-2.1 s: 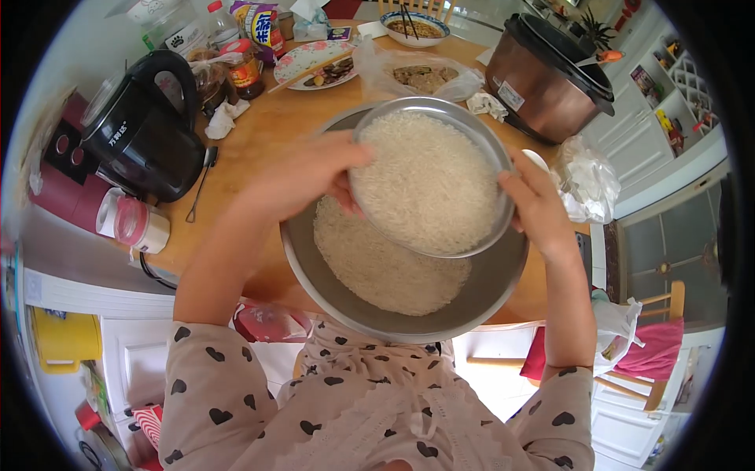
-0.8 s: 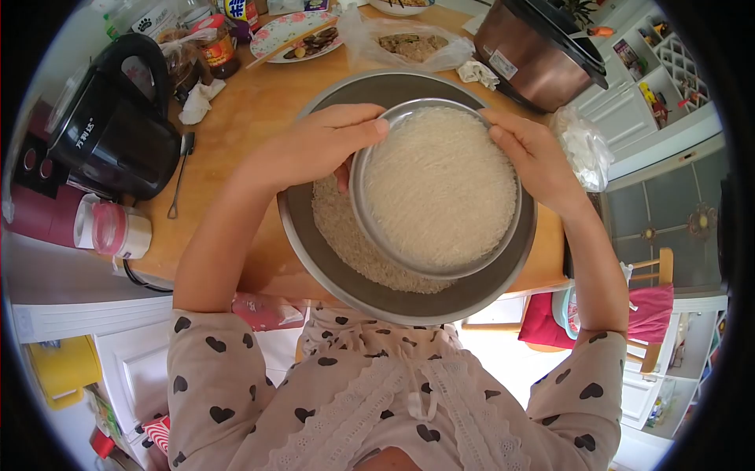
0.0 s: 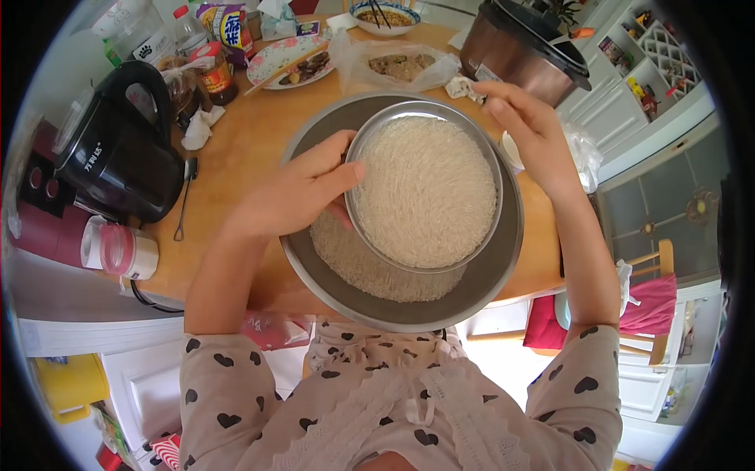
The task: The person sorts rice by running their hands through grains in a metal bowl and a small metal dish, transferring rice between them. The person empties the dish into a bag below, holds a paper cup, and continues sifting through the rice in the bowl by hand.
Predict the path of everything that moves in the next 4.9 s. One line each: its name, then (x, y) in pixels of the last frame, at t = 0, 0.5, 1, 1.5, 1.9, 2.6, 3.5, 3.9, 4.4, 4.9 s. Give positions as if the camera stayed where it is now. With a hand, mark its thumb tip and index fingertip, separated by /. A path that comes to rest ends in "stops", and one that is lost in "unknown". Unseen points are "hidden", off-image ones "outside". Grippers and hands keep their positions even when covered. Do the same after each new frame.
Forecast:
small round metal dish: (423, 186) (418, 148) (416, 155) (416, 157) (409, 144) (411, 151) (416, 165) (419, 164) (421, 174) (419, 167)
left hand: (366, 165)/(376, 149) (352, 146)/(358, 117) (361, 156)/(361, 123) (359, 155)/(364, 129) (356, 149)/(359, 122) (356, 155)/(361, 123) (359, 158)/(368, 135) (358, 163)/(366, 132) (364, 167)/(372, 138) (359, 163)/(370, 136)
right hand: (491, 104)/(474, 97) (525, 136)/(498, 124) (466, 119)/(437, 100) (467, 90)/(427, 77) (475, 135)/(449, 119) (492, 114)/(451, 107) (475, 227)/(434, 209) (520, 173)/(480, 154) (488, 180)/(451, 148) (485, 265)/(448, 243)

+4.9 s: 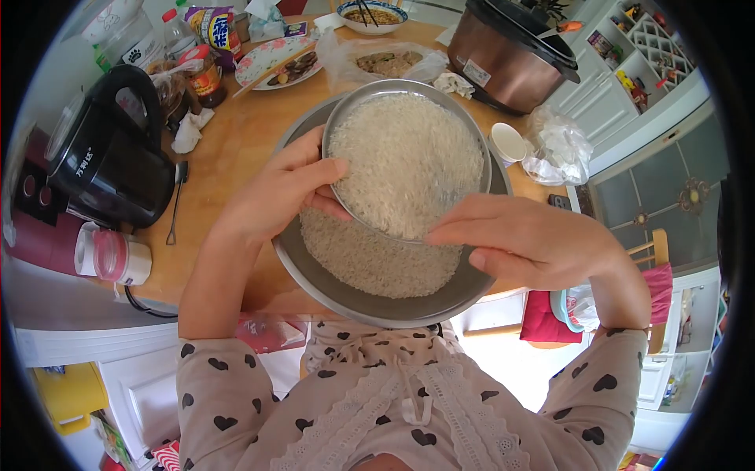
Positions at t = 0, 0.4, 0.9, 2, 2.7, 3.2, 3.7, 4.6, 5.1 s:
right hand: (477, 258)/(439, 237) (444, 227)/(406, 174) (468, 253)/(420, 205) (482, 166)/(440, 123) (415, 173)/(358, 157) (410, 256)/(359, 208) (477, 140)/(442, 100) (447, 168)/(409, 120) (451, 114)/(411, 104)

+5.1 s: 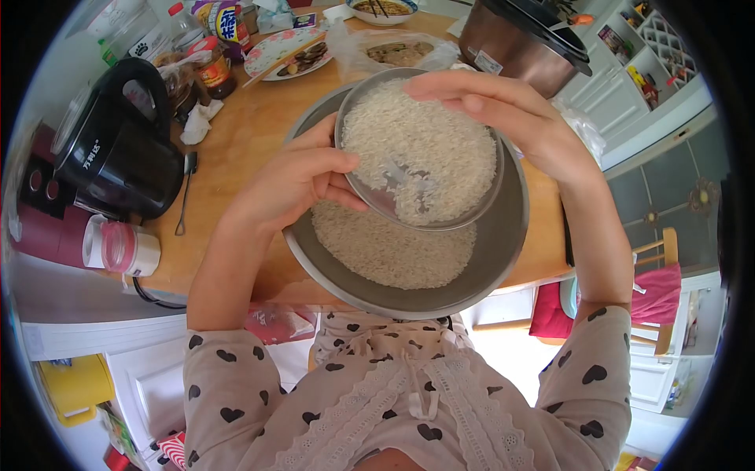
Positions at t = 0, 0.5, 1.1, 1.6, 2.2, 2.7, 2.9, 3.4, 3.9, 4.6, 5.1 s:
right hand: (465, 101)/(424, 91) (457, 176)/(415, 160) (422, 122)/(382, 106) (498, 162)/(474, 162) (417, 370)/(383, 373) outside outside outside outside (370, 389)/(373, 404) (352, 426)/(377, 430)

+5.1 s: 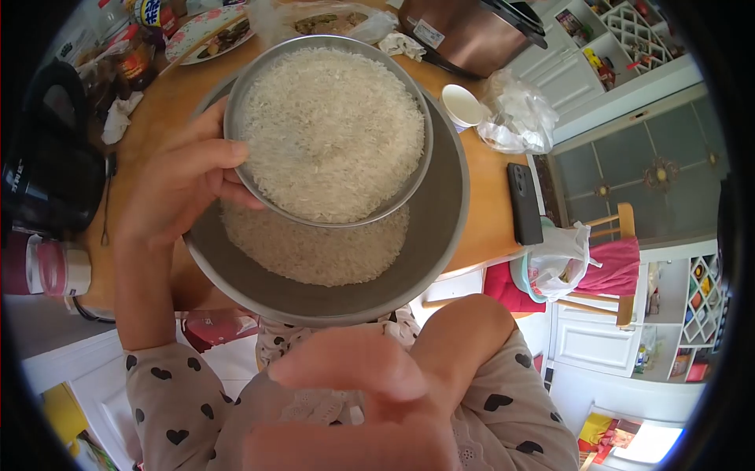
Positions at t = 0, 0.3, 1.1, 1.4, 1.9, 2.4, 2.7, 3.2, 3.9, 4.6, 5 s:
small round metal dish: (328, 131) (327, 131) (327, 133) (325, 133) (329, 129) (340, 135) (345, 162) (292, 170) (147, 371) (183, 356) (188, 347)
left hand: (243, 139)/(265, 98) (243, 140)/(263, 95) (241, 139)/(263, 93) (242, 140)/(264, 96) (238, 145)/(261, 98) (239, 154)/(274, 91) (256, 191)/(275, 131) (203, 240)/(210, 161) (159, 427)/(128, 388) (202, 390)/(182, 369) (209, 379)/(186, 361)
right hand: outside (254, 424)/(261, 437) (237, 470)/outside (252, 432)/(257, 460) (340, 303)/(350, 273) (464, 114)/(446, 80) (448, 133)/(423, 108) (472, 121)/(450, 95) (484, 122)/(443, 95) (490, 125)/(446, 95) (489, 119)/(448, 91)

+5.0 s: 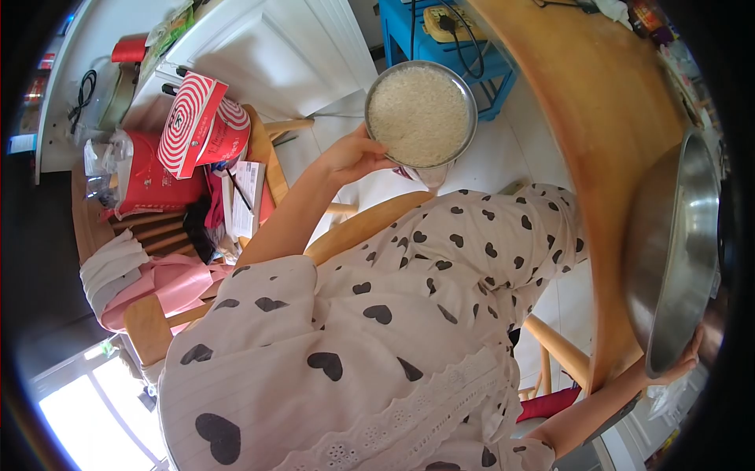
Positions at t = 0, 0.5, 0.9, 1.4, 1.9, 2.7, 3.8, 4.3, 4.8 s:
small round metal dish: (421, 114) (427, 114) (431, 114) (428, 116) (413, 149) (414, 148) (407, 138) stops
left hand: (389, 148)/(391, 114) (393, 148)/(396, 114) (396, 147)/(401, 113) (396, 149)/(401, 116) (393, 170)/(398, 149) (393, 154)/(396, 148) (388, 130)/(384, 108) (385, 132)/(391, 114) (397, 130)/(401, 114)

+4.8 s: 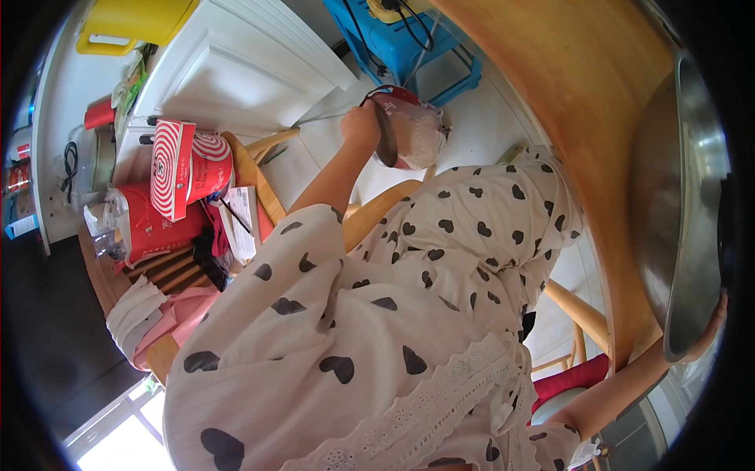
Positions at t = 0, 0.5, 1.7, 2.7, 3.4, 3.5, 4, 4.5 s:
small round metal dish: (382, 133) (385, 134) outside (652, 29) stops
left hand: (370, 123)/(370, 106) (362, 130)/(364, 111) outside unknown

